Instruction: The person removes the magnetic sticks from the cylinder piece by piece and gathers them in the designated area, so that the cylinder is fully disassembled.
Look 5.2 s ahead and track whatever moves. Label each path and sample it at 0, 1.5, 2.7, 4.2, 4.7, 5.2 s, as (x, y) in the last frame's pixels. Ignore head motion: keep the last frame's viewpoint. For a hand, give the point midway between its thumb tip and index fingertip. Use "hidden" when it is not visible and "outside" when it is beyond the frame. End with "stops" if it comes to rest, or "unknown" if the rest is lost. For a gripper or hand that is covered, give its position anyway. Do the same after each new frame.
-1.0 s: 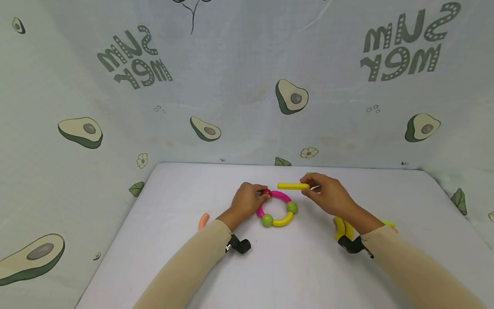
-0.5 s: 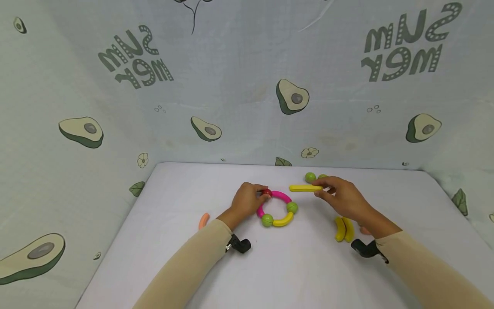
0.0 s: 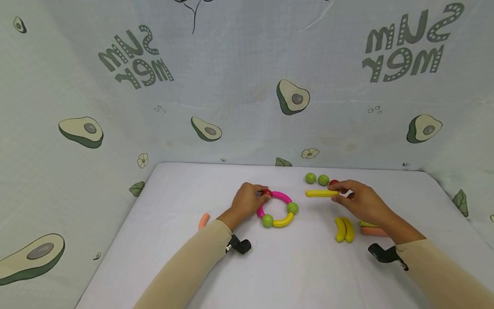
straight yellow magnetic stick: (323, 193) (368, 210) (373, 215) (375, 219) stops
left hand: (279, 195) (279, 195) (279, 195) (277, 192) (271, 203) (273, 217)
right hand: (340, 196) (387, 214) (394, 216) (334, 204) (305, 205) (280, 207)

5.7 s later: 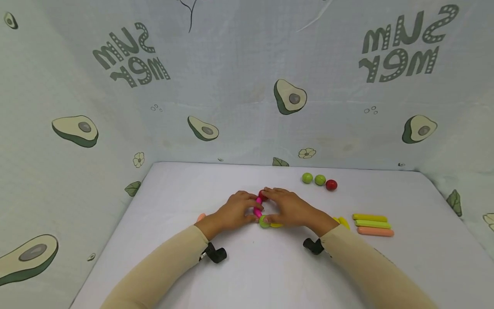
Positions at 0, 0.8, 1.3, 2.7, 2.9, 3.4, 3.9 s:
curved pink magnetic stick: (258, 208) (257, 209) (255, 210) (240, 209) (233, 208) (222, 210) (207, 212)
left hand: (270, 216) (269, 219) (267, 220) (251, 211) (245, 211) (232, 213) (217, 215)

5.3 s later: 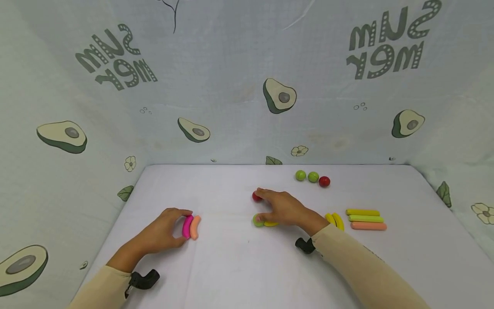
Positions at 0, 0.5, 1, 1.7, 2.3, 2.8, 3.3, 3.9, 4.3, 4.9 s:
green magnetic ball: (258, 221) (258, 221) (258, 221) (258, 221) (249, 221) (248, 215) (247, 215) (247, 215) (242, 213) (234, 198)
curved yellow magnetic stick: (272, 224) (272, 224) (272, 224) (272, 223) (265, 228) (260, 228) stops
green magnetic ball: hidden hidden hidden (281, 213) (277, 220) (275, 222) (272, 225) stops
left hand: (196, 228) (199, 228) (228, 221) (252, 227) (260, 224) (258, 218) (258, 218) (258, 218) (254, 215) (244, 198)

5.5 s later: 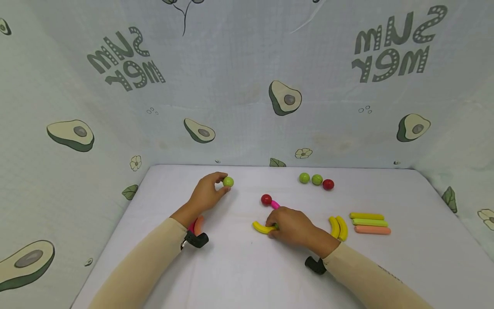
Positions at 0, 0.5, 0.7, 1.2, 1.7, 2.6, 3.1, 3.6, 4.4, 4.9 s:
green magnetic ball: (228, 182) (224, 175) stops
curved yellow magnetic stick: (262, 229) (262, 229) (263, 229) (262, 229) (263, 229) (262, 229) (263, 229) (263, 229) (258, 217) (258, 217)
curved pink magnetic stick: (276, 205) (275, 206) (276, 206) (275, 206) (275, 206) (275, 205) (275, 205) (276, 206) (278, 224) (278, 225)
red magnetic ball: (266, 200) (266, 200) (266, 200) (266, 200) (266, 200) (266, 200) (266, 199) (267, 200) (282, 202) (282, 203)
left hand: (237, 183) (232, 176) (230, 175) (227, 174) (228, 175) (232, 174) (251, 197) (265, 228) (267, 225) (270, 227)

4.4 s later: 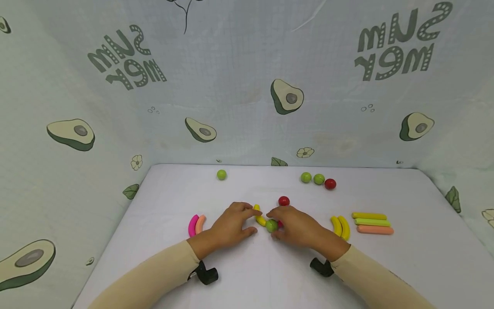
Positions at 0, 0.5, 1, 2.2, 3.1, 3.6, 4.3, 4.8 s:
curved yellow magnetic stick: (259, 217) (260, 217) (256, 218) (253, 221) (227, 213) (216, 213) (199, 215) (189, 218)
left hand: (268, 225) (272, 226) (269, 228) (265, 223) (238, 216) (227, 215) (209, 219) (200, 222)

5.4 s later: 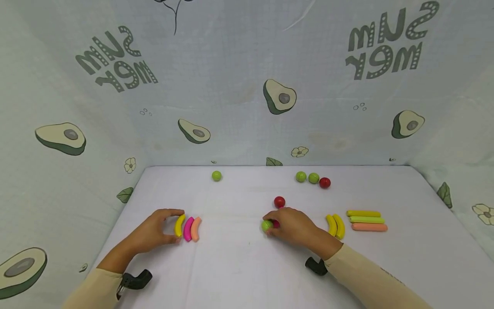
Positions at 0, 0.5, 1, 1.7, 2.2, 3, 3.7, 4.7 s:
red magnetic ball: (279, 202) (280, 202) (279, 202) (280, 202) (277, 203) (275, 205) (269, 205) (270, 206)
left hand: (190, 229) (192, 232) (193, 231) (233, 226) (255, 236) (269, 237) (279, 238) (280, 238)

